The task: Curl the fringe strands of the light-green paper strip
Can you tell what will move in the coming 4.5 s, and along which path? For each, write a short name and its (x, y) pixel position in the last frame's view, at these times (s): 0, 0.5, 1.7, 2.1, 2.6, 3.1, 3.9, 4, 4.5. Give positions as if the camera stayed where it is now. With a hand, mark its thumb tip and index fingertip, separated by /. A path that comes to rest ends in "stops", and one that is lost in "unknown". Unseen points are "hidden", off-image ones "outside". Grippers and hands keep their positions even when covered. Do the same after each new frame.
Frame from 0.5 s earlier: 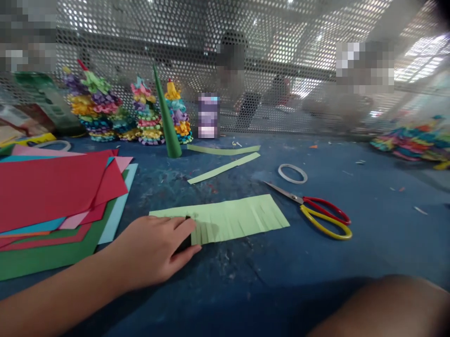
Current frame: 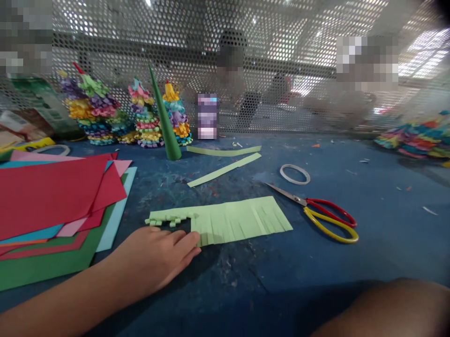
left hand: (192, 250)/(191, 243) (186, 244)/(184, 246) (185, 226)/(185, 218) (184, 221)/(187, 217) (184, 226)/(184, 227) (184, 227)/(186, 227) (192, 240)/(190, 231) (191, 239)/(189, 232) (186, 238)/(187, 235)

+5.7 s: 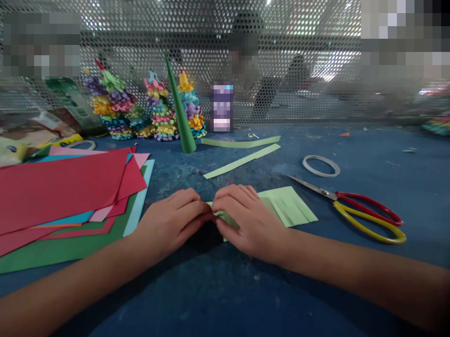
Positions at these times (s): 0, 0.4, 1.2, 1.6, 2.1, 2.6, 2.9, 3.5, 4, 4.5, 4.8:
light-green fringed paper strip: (243, 213) (243, 213) (243, 213) (243, 214) (244, 214) (243, 216) (242, 218) (242, 220) (240, 219) (237, 219) (235, 209)
left hand: (207, 215)/(209, 214) (208, 215)/(210, 214) (206, 221)/(210, 219) (207, 221)/(209, 220) (211, 224)/(208, 216) (205, 217)/(207, 213) (205, 221)/(203, 218) (208, 224)/(205, 222) (204, 221)/(205, 217) (201, 215)/(199, 215) (196, 208)/(196, 207)

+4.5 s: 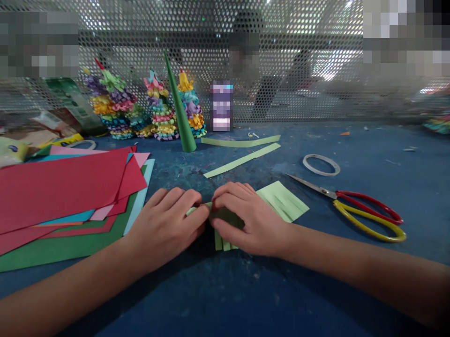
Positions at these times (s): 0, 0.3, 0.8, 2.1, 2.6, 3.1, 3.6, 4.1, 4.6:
light-green fringed paper strip: (238, 217) (235, 207) (236, 212) (233, 215) stops
left hand: (201, 214)/(199, 213) (197, 207)/(196, 206) (207, 220)/(212, 218) (210, 221)/(209, 223) (207, 223)/(209, 218) (204, 228)/(210, 226) (210, 218)/(207, 222) (209, 219)/(206, 219) (204, 221)/(206, 221)
right hand: (215, 223)/(217, 216) (214, 218)/(219, 218) (214, 218)/(217, 217) (218, 220)/(218, 222) (218, 220)/(220, 223) (216, 222)/(219, 225) (221, 219)/(215, 216) (220, 219)/(214, 216) (218, 221)/(220, 221)

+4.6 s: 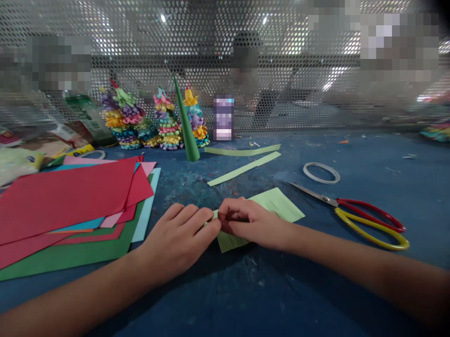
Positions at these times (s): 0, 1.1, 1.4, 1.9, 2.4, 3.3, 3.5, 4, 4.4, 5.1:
right hand: (223, 228)/(225, 228) (222, 221)/(222, 227) (222, 222)/(222, 226) (226, 229)/(221, 229) (224, 227)/(222, 228) (227, 229)/(224, 231) (224, 230)/(224, 231) (222, 226)/(224, 231) (227, 225)/(217, 219) (223, 222)/(217, 218)

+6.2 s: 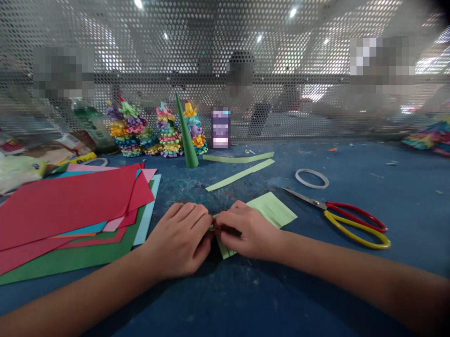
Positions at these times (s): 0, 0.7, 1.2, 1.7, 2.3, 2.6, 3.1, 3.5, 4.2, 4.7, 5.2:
light-green fringed paper strip: (235, 227) (235, 223) (235, 224) (234, 224) (235, 235) (236, 222) (237, 207) (236, 203) (235, 203) (238, 203) (239, 203)
left hand: (208, 234)/(208, 229) (204, 225)/(208, 223) (204, 226)/(210, 219) (206, 224)/(208, 222) (203, 221)/(206, 219) (207, 225)/(220, 220) (229, 232)/(223, 221) (226, 223)/(222, 221) (216, 205)/(212, 208) (215, 205)/(215, 205) (217, 207)/(214, 211)
right hand: (224, 231)/(224, 237) (221, 225)/(221, 228) (220, 223)/(216, 223) (218, 223)/(219, 226) (226, 212)/(226, 215) (229, 202)/(228, 205) (231, 191)/(228, 194) (231, 191)/(229, 196) (224, 209)/(223, 211) stops

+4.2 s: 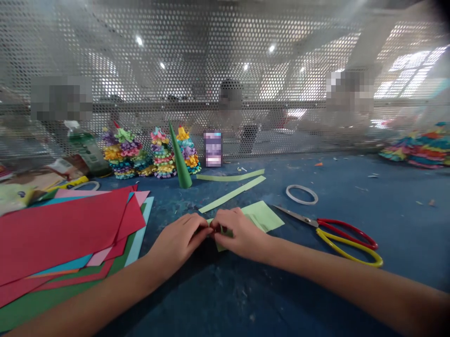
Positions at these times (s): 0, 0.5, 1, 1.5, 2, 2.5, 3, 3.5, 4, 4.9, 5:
light-green fringed paper strip: (229, 227) (231, 226) (232, 226) (233, 227) (233, 227) (235, 230) (234, 232) (233, 236) stops
left hand: (209, 230)/(205, 232) (208, 230)/(209, 230) (210, 232)/(207, 236) (209, 229)/(209, 232) (208, 231)/(212, 235) (211, 228)/(211, 238) (209, 241)/(211, 238) (210, 243)/(212, 243) (209, 233)/(208, 244) (207, 239)/(209, 238) (207, 240)/(208, 238)
right hand: (217, 233)/(216, 235) (218, 231)/(217, 233) (218, 233)/(218, 235) (216, 232)/(216, 234) (213, 236)/(216, 234) (217, 236)/(217, 237) (214, 236)/(217, 236) (217, 239)/(221, 246) (219, 237)/(212, 234) stops

